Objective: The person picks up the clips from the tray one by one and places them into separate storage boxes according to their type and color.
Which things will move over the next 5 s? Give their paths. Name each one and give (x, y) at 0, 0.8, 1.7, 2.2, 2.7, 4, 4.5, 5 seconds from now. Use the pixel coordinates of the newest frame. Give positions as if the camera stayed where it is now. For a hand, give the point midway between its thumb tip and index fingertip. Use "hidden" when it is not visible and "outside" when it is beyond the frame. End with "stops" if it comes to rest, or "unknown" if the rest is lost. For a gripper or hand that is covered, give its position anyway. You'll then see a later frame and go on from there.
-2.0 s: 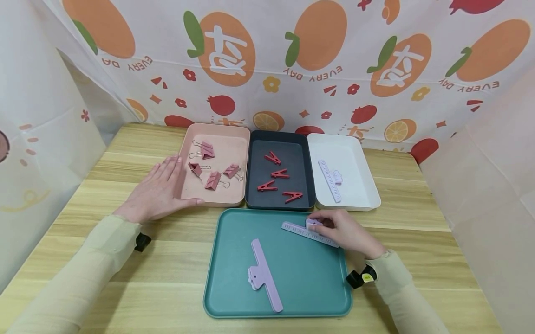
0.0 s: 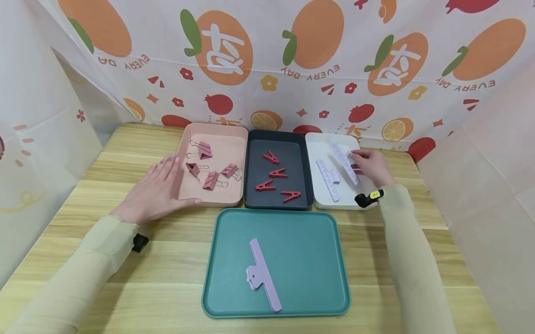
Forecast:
right hand: (337, 153) (331, 156) (331, 149) (325, 146) (314, 146) (289, 160) (275, 181) (253, 211)

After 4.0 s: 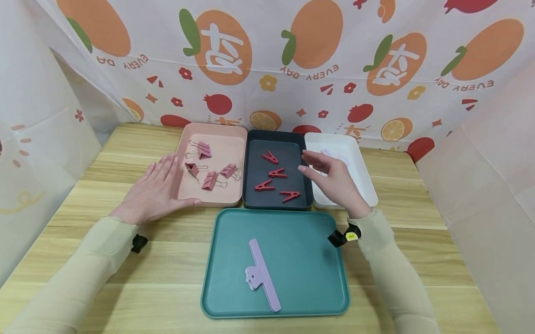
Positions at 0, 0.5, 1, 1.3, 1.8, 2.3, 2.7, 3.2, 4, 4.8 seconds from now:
large lavender bag clip: (262, 275) (262, 275) (262, 275) (262, 275) (262, 275) (262, 274) (266, 271) (266, 263) (270, 263) (272, 255)
right hand: (288, 160) (274, 181) (253, 211) (241, 227) (231, 267) (232, 281) (239, 275) (249, 260) (256, 262) (259, 257)

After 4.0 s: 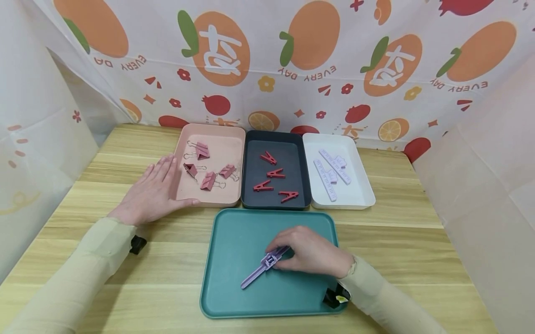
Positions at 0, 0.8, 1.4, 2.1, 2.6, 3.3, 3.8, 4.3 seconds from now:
large lavender bag clip: (268, 263) (270, 255) (287, 233) (307, 213) (322, 197) (337, 178) (337, 164) (335, 161)
right hand: (255, 262) (258, 256) (274, 235) (294, 215) (312, 199) (328, 180) (328, 166) (325, 160)

